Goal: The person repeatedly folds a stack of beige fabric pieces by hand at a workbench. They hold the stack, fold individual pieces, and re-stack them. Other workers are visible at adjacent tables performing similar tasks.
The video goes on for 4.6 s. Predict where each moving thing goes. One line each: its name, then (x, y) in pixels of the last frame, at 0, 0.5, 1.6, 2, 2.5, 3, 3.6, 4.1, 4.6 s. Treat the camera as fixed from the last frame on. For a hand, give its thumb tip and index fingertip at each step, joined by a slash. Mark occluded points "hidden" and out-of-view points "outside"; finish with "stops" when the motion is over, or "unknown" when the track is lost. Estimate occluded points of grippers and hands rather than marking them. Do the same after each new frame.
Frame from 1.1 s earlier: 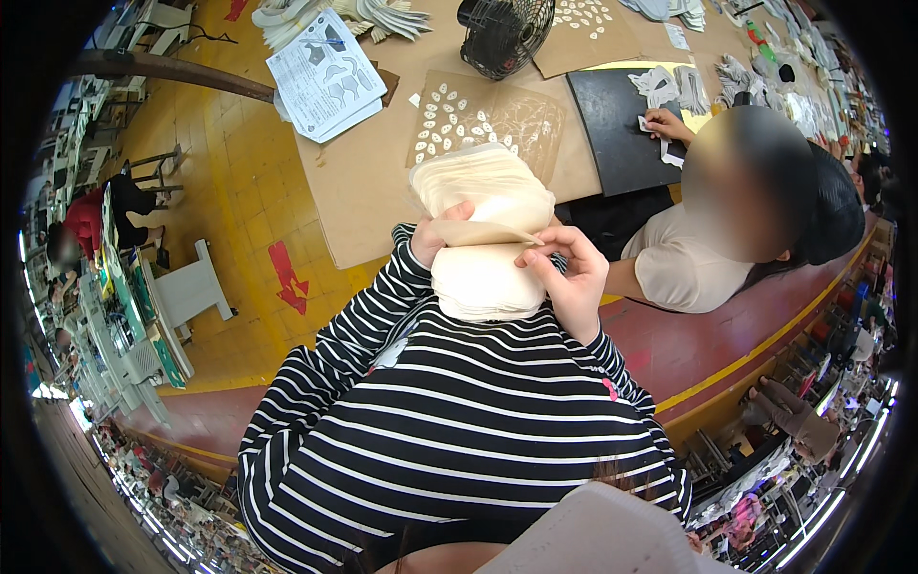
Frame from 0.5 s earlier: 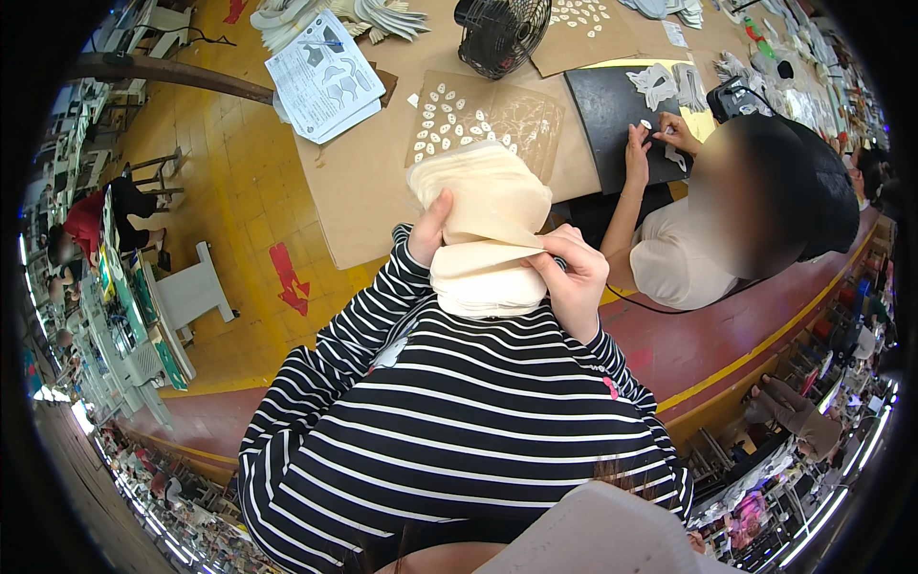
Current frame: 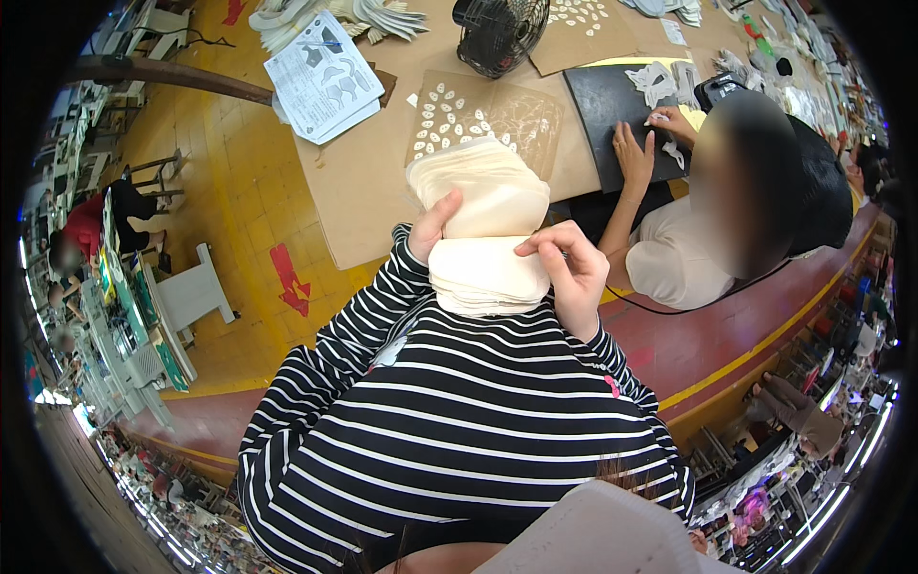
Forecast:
left hand: (445, 187)/(490, 185) (467, 205)/(489, 189) (465, 203)/(493, 192) (476, 214)/(490, 192) (432, 190)/(487, 190) (436, 207)/(486, 196) (474, 221)/(489, 196) (473, 206)/(491, 183) (450, 198)/(482, 182)
right hand: (535, 250)/(530, 241) (535, 237)/(536, 220) (542, 240)/(548, 213) (533, 243)/(541, 218) (534, 246)/(530, 227) (531, 255)/(527, 248) (523, 247)/(530, 229) (537, 235)/(548, 213) (517, 249)/(529, 238)

